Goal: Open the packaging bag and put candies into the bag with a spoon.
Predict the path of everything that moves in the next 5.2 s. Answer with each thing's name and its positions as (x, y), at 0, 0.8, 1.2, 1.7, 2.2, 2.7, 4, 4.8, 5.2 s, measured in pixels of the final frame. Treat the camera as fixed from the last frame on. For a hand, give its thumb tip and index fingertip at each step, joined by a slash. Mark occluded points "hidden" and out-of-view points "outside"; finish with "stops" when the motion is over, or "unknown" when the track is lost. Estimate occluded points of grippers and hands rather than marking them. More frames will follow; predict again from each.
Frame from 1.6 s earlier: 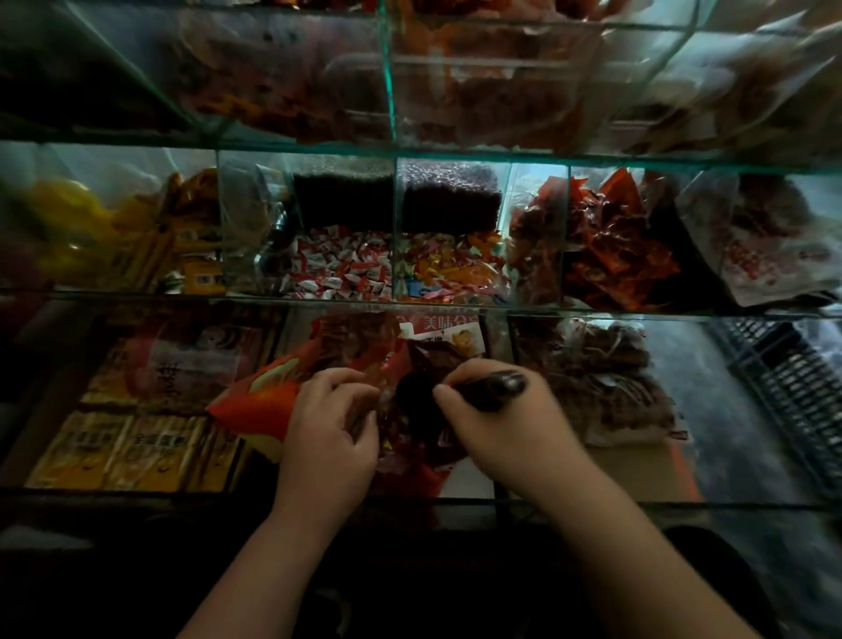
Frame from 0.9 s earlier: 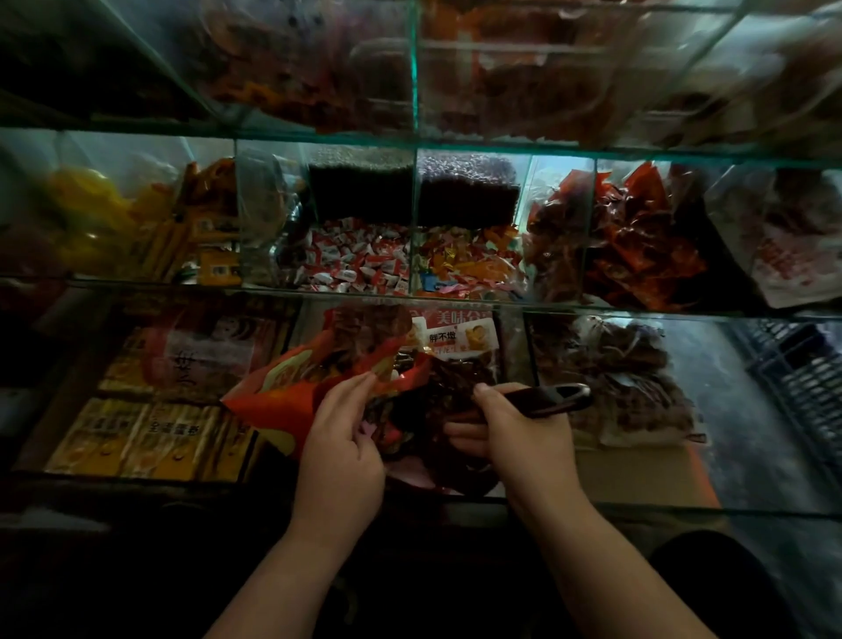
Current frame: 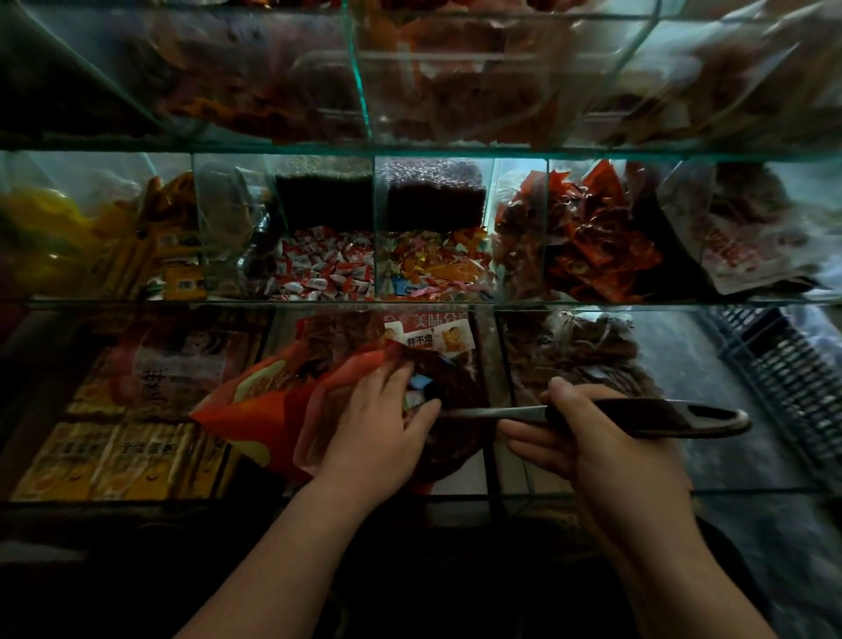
metal ladle with black handle: (542, 414) (600, 259) (520, 260) (563, 362) (452, 410) (449, 407) (502, 415) (479, 413) (455, 434)
orange-red candy packaging bag: (335, 408) (376, 407) (376, 407) (376, 407) (337, 406) (331, 409) (346, 407) stops
left hand: (433, 392)/(407, 356) (471, 235)/(462, 204) (449, 255)/(432, 217) (367, 366)/(340, 315) (342, 422)/(353, 404) (351, 420)/(356, 376) (354, 428)/(346, 354) (329, 401)/(327, 377) (334, 411)/(336, 388)
right hand: (545, 380)/(540, 399) (587, 243)/(594, 238) (505, 287)/(502, 263) (544, 365)/(548, 383) (423, 411)/(430, 419) (423, 397)/(423, 413) (520, 384)/(503, 403) (451, 392)/(442, 406) (427, 429)/(433, 445)

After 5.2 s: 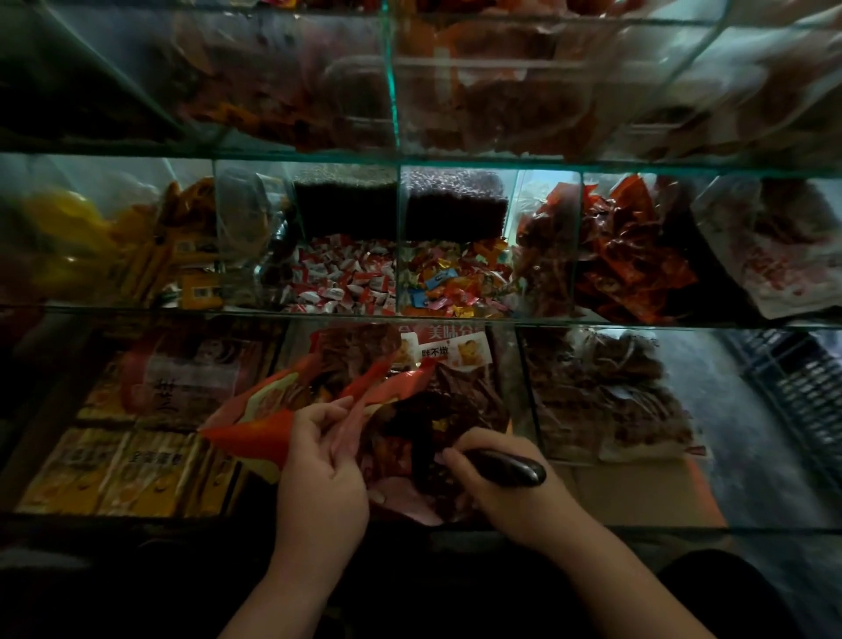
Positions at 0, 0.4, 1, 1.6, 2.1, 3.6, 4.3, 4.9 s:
metal ladle with black handle: (476, 458) (513, 439) (551, 456) (606, 462) (629, 328) (493, 431) (469, 435) (520, 438)
left hand: (350, 430)/(354, 407) (351, 422)/(355, 406) (446, 433)/(441, 399) (464, 412)/(450, 368) (487, 270)/(486, 245) (362, 425)/(372, 381) (365, 488)/(361, 382) (375, 477)/(364, 370)
right hand: (446, 452)/(453, 470) (503, 406)/(489, 426) (573, 417)/(553, 438) (616, 445)/(621, 462) (616, 313)/(622, 304) (459, 434)/(457, 436) (431, 433)/(425, 433) (527, 408)/(519, 420)

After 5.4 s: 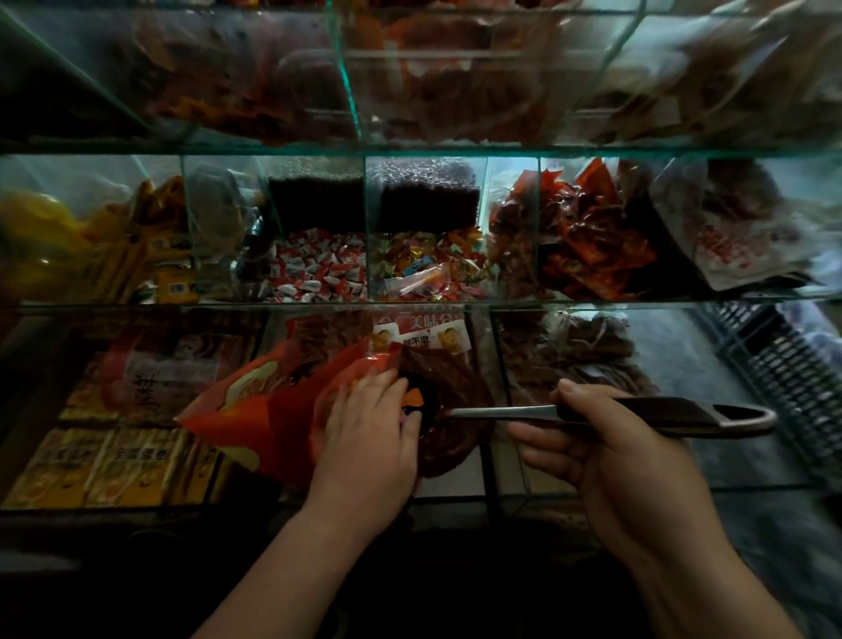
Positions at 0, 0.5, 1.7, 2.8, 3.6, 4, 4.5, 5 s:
metal ladle with black handle: (553, 414) (584, 382) (564, 408) (422, 473) (440, 415) (449, 408) (473, 415) (532, 419)
left hand: (414, 403)/(405, 367) (445, 334)/(442, 304) (328, 377)/(321, 371) (337, 366)/(326, 374) (337, 374)/(325, 385) (335, 373)/(320, 384) (330, 371)/(327, 373) (404, 395)/(390, 359)
right hand: (554, 384)/(554, 395) (550, 382)/(574, 372) (504, 460)/(529, 472) (404, 466)/(374, 449) (407, 414)/(402, 420) (415, 401)/(413, 403) (471, 386)/(462, 392) (526, 412)/(524, 403)

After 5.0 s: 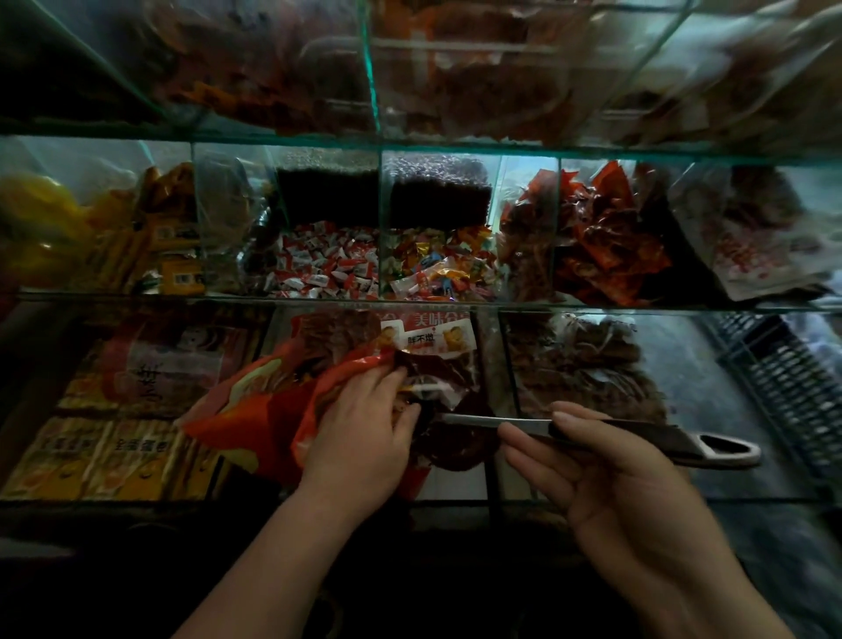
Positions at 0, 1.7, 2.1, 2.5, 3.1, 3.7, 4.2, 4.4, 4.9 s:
metal ladle with black handle: (550, 428) (522, 421) (438, 426) (437, 426) (473, 428) (500, 442) (548, 454) (591, 460) (614, 394)
orange-red candy packaging bag: (331, 415) (335, 404) (312, 411) (321, 415) (328, 416) (337, 417) stops
left hand: (413, 396)/(399, 358) (368, 415)/(373, 401) (381, 452)/(369, 392) (353, 441)/(357, 375) (355, 454)/(365, 374) (357, 443)/(360, 370) (446, 419)/(411, 370) (452, 408)/(406, 349) (453, 327)/(426, 277)
right hand: (544, 421)/(541, 411) (487, 433)/(482, 435) (419, 429)/(412, 427) (409, 417)/(404, 422) (443, 406)/(435, 413) (497, 417)/(486, 421) (555, 435)/(553, 441) (612, 446)/(610, 432) (623, 402)/(622, 374)

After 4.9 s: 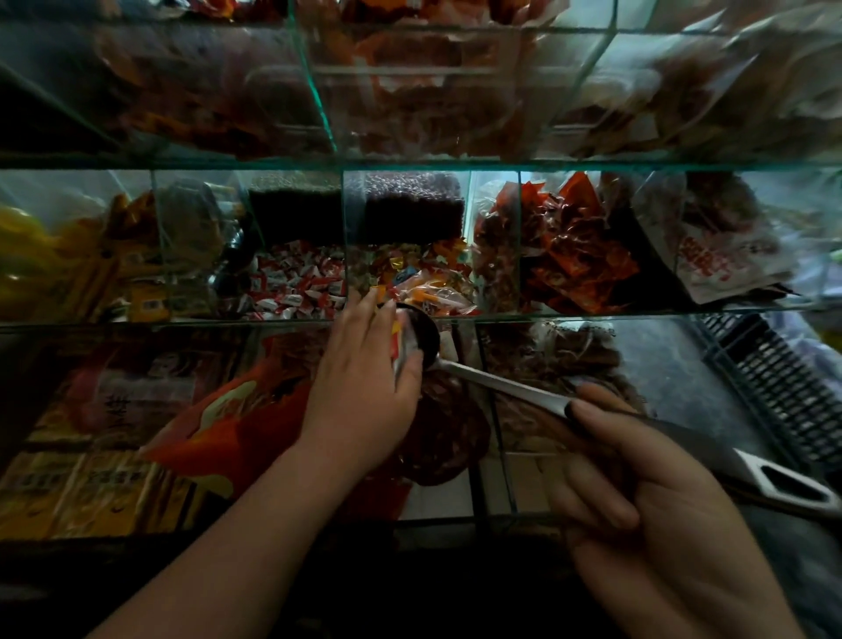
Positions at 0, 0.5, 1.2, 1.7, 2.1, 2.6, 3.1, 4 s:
metal ladle with black handle: (563, 406) (511, 281) (532, 429) (479, 439) (408, 414) (404, 426) (436, 420) (528, 435)
orange-red candy packaging bag: (309, 435) (309, 435) (303, 430) (316, 440) (289, 433) (304, 431) (301, 442) (301, 439)
left hand: (416, 343)/(390, 293) (429, 263)/(403, 230) (350, 449)/(353, 453) (385, 516)/(391, 474) (343, 458)/(332, 455) (296, 466)/(329, 436) (317, 462)/(321, 385) (399, 436)/(382, 376)
right hand: (571, 414)/(571, 385) (497, 274)/(494, 269) (556, 422)/(562, 426) (449, 428)/(441, 425) (388, 416)/(389, 415) (377, 423)/(376, 434) (404, 409)/(399, 418) (533, 426)/(538, 429)

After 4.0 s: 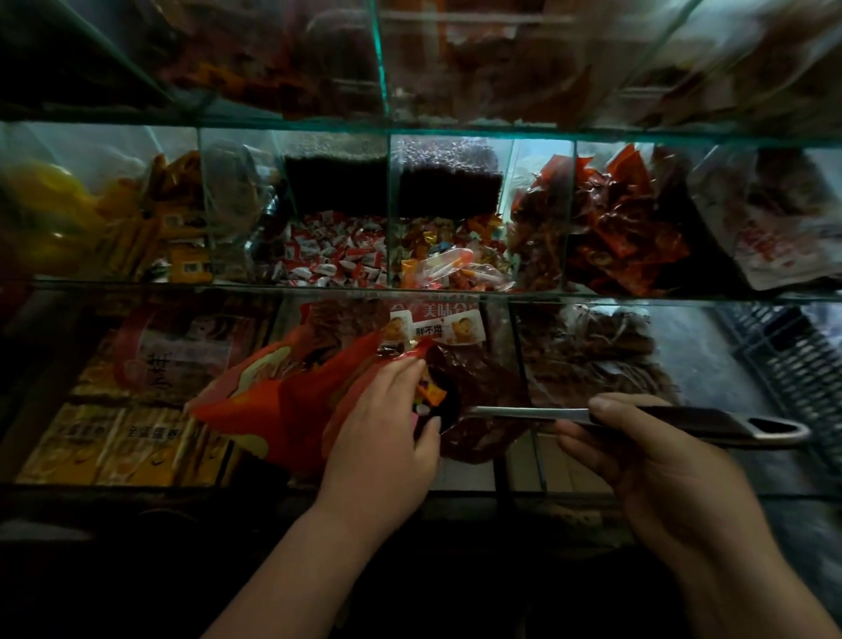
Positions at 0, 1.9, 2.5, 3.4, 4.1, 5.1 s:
metal ladle with black handle: (579, 415) (592, 427) (449, 427) (475, 422) (534, 420) (634, 376)
orange-red candy packaging bag: (342, 406) (350, 409) (333, 408) (337, 407) (349, 407) (379, 401)
left hand: (439, 410)/(423, 349) (367, 397)/(368, 400) (356, 448)/(395, 387) (350, 402)/(347, 352) (363, 401)/(361, 354) (465, 324)/(461, 297)
right hand: (583, 406)/(592, 410) (576, 443)/(587, 480) (429, 432)/(429, 431) (450, 408)/(444, 413) (563, 388)/(550, 407) (648, 356)/(655, 367)

